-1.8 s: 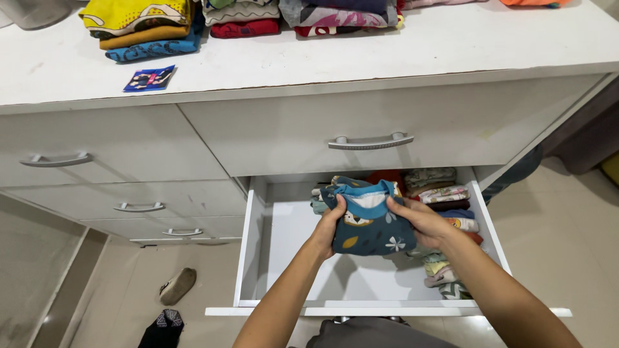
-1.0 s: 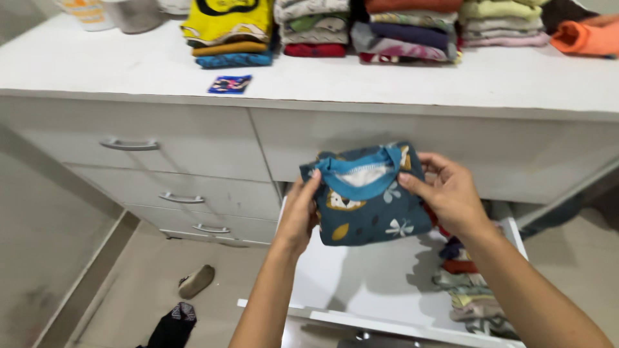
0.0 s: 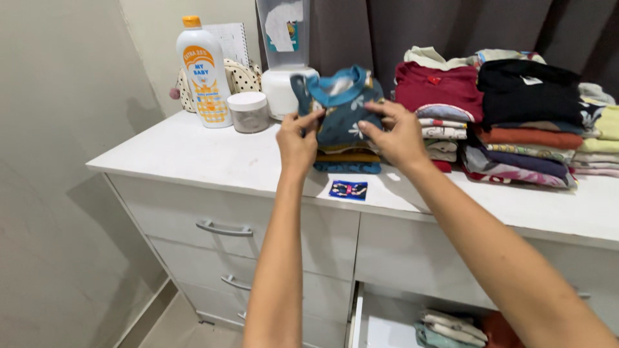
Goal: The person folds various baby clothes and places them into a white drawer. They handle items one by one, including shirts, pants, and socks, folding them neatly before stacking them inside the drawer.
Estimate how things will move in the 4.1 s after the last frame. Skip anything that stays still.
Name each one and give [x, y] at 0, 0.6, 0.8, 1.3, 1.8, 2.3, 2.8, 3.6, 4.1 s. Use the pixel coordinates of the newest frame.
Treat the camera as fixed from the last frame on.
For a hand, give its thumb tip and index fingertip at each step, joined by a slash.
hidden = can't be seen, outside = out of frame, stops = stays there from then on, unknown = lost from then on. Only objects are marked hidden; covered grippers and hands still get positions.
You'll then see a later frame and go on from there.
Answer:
teal floral baby shirt: [340, 108] [341, 126] [343, 125] [353, 142] stops
cream shirt with navy collar: [455, 322] [455, 322] [455, 322] [455, 322] [455, 322] [453, 340] [451, 344] [444, 332] outside
left hand: [317, 123]/[321, 112] [315, 141]/[314, 124] [312, 136]/[314, 126] [356, 241]/[360, 234] outside outside outside [430, 329]/[426, 336] [440, 313]/[445, 315]
right hand: [362, 126]/[367, 105] [369, 138]/[370, 134] [369, 140]/[373, 140] [424, 202]/[419, 200] outside outside/[456, 341] outside/[447, 331] outside/[444, 329] outside/[490, 320]

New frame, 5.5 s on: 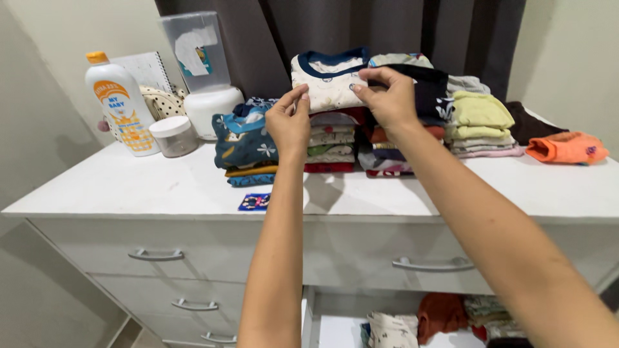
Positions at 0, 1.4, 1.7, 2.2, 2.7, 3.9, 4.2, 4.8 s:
cream shirt with navy collar: [331, 81] hidden hidden hidden hidden hidden [314, 97] [314, 97]
white printed baby shirt: [393, 331] [393, 331] [393, 331] [397, 347] [398, 339] [433, 314] [428, 273] [228, 187]
left hand: [305, 94]/[305, 86] [316, 255]/[321, 250] [379, 331]/[374, 322] outside outside [401, 312]/[381, 305] [391, 272]/[386, 256] [219, 208]/[208, 183]
right hand: [354, 89]/[357, 76] [431, 243]/[413, 246] [430, 320]/[416, 318] outside outside [442, 315]/[436, 301] [446, 272]/[434, 250] [252, 202]/[269, 175]

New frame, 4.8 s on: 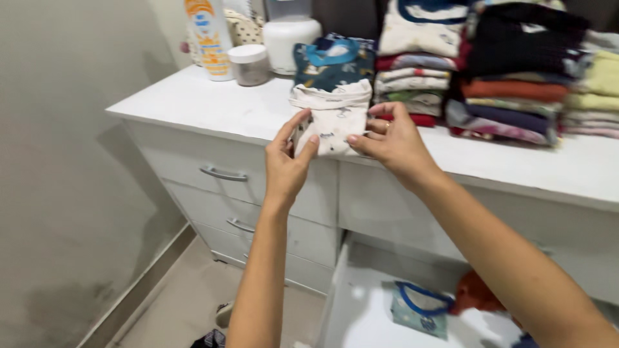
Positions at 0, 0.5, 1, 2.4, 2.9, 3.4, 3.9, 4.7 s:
white printed baby shirt: [331, 118] [276, 104] [271, 95] [278, 109] stops
light green shirt with blue collar: [422, 309] [422, 309] [422, 309] [425, 320] [429, 318] [437, 304] [397, 250] [335, 186]
left hand: [317, 138]/[309, 111] [263, 106]/[262, 101] [249, 94]/[236, 81] [410, 327]/[392, 313] [414, 309]/[409, 312] [431, 294]/[422, 289] [380, 248]/[375, 241] [306, 187]/[323, 186]
right hand: [351, 137]/[370, 113] [290, 121]/[291, 106] [296, 112]/[287, 96] [454, 347]/[457, 330] [453, 333]/[454, 337] [457, 318]/[451, 313] [425, 259]/[428, 249] [351, 201]/[348, 196]

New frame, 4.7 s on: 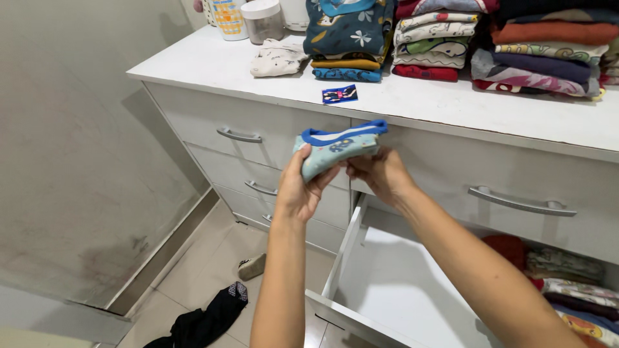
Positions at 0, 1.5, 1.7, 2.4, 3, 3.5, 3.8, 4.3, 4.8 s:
light green shirt with blue collar: [339, 148] [287, 52] [282, 49] [268, 57] stops
small translucent paper square: hidden hidden hidden [382, 290] [387, 306] [414, 283] [434, 123] [423, 98] [423, 98]
rust-orange shorts: [505, 249] [505, 249] [505, 249] [505, 249] [505, 249] [505, 249] [505, 249] [496, 263] [463, 257]
left hand: [305, 145]/[323, 146] [259, 52]/[259, 51] [258, 52]/[258, 50] [357, 184]/[359, 181] [369, 306]/[377, 304] [410, 275]/[408, 273] [436, 127]/[423, 117] [433, 85]/[423, 82] [435, 228]/[430, 229]
right hand: [352, 161]/[349, 156] [296, 60]/[296, 52] [290, 56]/[283, 45] [447, 206]/[433, 205] [472, 294]/[463, 289] [470, 290]/[464, 284] [488, 283]/[477, 274] [514, 280]/[504, 258] [474, 250]/[473, 243]

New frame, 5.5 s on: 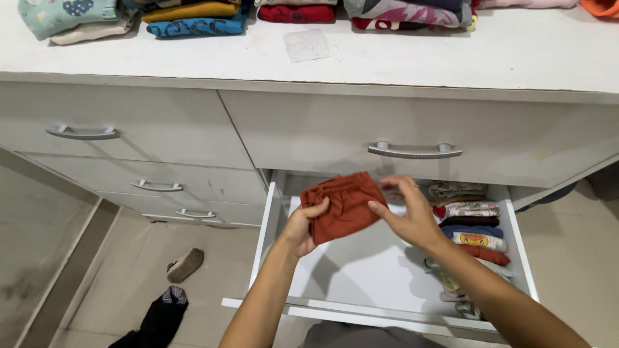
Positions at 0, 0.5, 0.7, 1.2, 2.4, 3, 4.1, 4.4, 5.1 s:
rust-orange shorts: [343, 206] [401, 183] [468, 139] [608, 30] [575, 23] stops
grey-green patterned baby pants: [458, 189] [458, 189] [458, 189] [458, 189] [458, 189] [453, 198] [411, 219] [398, 210] [487, 165]
left hand: [327, 197]/[339, 184] [375, 167]/[379, 171] [436, 113]/[426, 106] [543, 22]/outside [396, 260]/[401, 248] [373, 266]/[366, 253] [398, 209]/[410, 220] [391, 201]/[391, 195] [428, 164]/[427, 164]
right hand: [374, 206]/[382, 184] [434, 178]/[445, 143] [503, 162]/[542, 96] outside [468, 237]/[460, 221] [460, 209]/[463, 185] [422, 229]/[416, 217] [413, 232]/[413, 219] [488, 182]/[506, 164]

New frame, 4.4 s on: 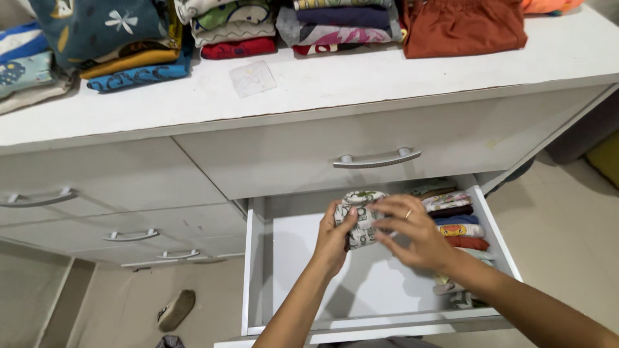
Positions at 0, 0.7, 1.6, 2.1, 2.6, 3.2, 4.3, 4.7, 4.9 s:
grey-green patterned baby pants: [361, 217] [427, 168] [499, 52] outside outside outside hidden hidden hidden
mint green baby garment: [428, 186] [428, 186] [428, 186] [428, 186] [428, 186] [428, 186] [428, 186] [419, 189] [417, 194]
left hand: [354, 209]/[354, 203] [371, 172]/[375, 170] [449, 46]/outside [407, 26]/outside [401, 32]/outside [393, 30]/outside [398, 253]/[404, 235] [373, 267]/[381, 249] [374, 268]/[377, 252]
right hand: [378, 236]/[375, 224] [428, 179]/[439, 160] [496, 68]/[506, 9] outside outside outside [455, 206]/[446, 197] [428, 195]/[425, 183] [424, 197]/[419, 183]

